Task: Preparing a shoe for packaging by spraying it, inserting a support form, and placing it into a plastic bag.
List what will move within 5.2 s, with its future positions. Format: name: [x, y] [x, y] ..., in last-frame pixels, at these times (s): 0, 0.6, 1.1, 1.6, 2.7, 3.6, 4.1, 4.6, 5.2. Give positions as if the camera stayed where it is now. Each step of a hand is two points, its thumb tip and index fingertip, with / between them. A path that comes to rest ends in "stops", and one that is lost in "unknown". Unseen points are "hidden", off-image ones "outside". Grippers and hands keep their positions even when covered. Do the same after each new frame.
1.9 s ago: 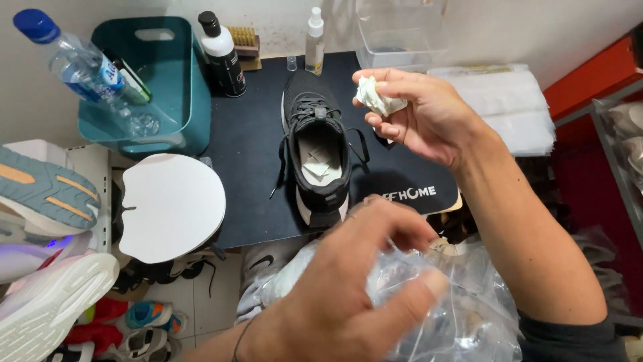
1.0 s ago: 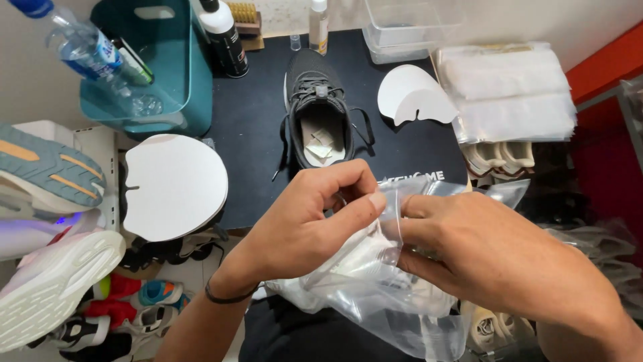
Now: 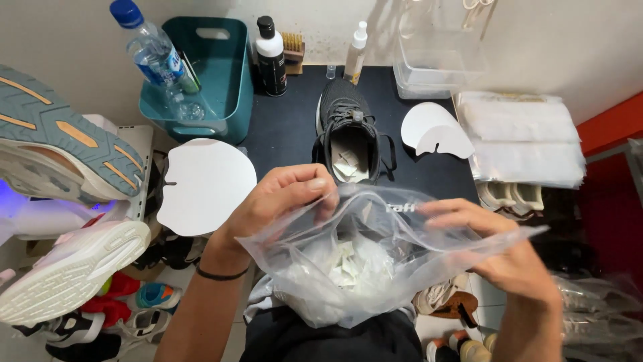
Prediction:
clear zip bag of white sachets: [362, 251] [362, 243] [358, 223] [365, 221] [361, 200] [371, 201] [366, 200] [363, 201] [359, 204]
left hand: [324, 183]/[327, 209] [273, 237]/[286, 243] [274, 189]/[281, 219] [267, 216]/[279, 227] [287, 146]/[292, 151] [284, 131]/[281, 124] [431, 174]/[413, 148] [425, 166]/[421, 171] [406, 169]/[403, 172]
right hand: [447, 254]/[425, 228] [482, 219]/[471, 228] [456, 205]/[447, 206] [462, 211]/[446, 215] [466, 162]/[449, 175] [442, 167]/[435, 170] [441, 166]/[433, 169] [432, 169]/[427, 175] [430, 174]/[422, 179]

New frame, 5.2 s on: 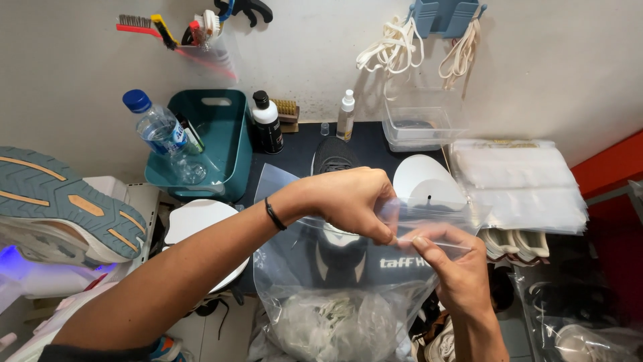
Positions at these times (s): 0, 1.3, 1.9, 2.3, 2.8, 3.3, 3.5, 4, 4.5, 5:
clear zip bag of white sachets: [344, 274] [341, 280] [344, 278] [343, 279] [343, 277] [344, 273] [343, 271] [345, 270] [343, 268] [352, 311]
left hand: [386, 239]/[384, 242] [344, 229]/[341, 231] [330, 225]/[318, 224] [321, 227]/[317, 230] [310, 228]/[300, 232] [301, 222]/[297, 230] [295, 222]/[289, 231] [281, 228]/[278, 236] [260, 224]/[269, 226] [275, 297]/[279, 332]
right hand: [414, 240]/[407, 244] [403, 233]/[404, 237] [411, 236]/[412, 235] [414, 237]/[417, 234] [419, 237]/[419, 233] [420, 236]/[422, 236] [421, 238]/[422, 235] [427, 241]/[429, 237] [458, 240]/[455, 249] [430, 289]/[448, 246]

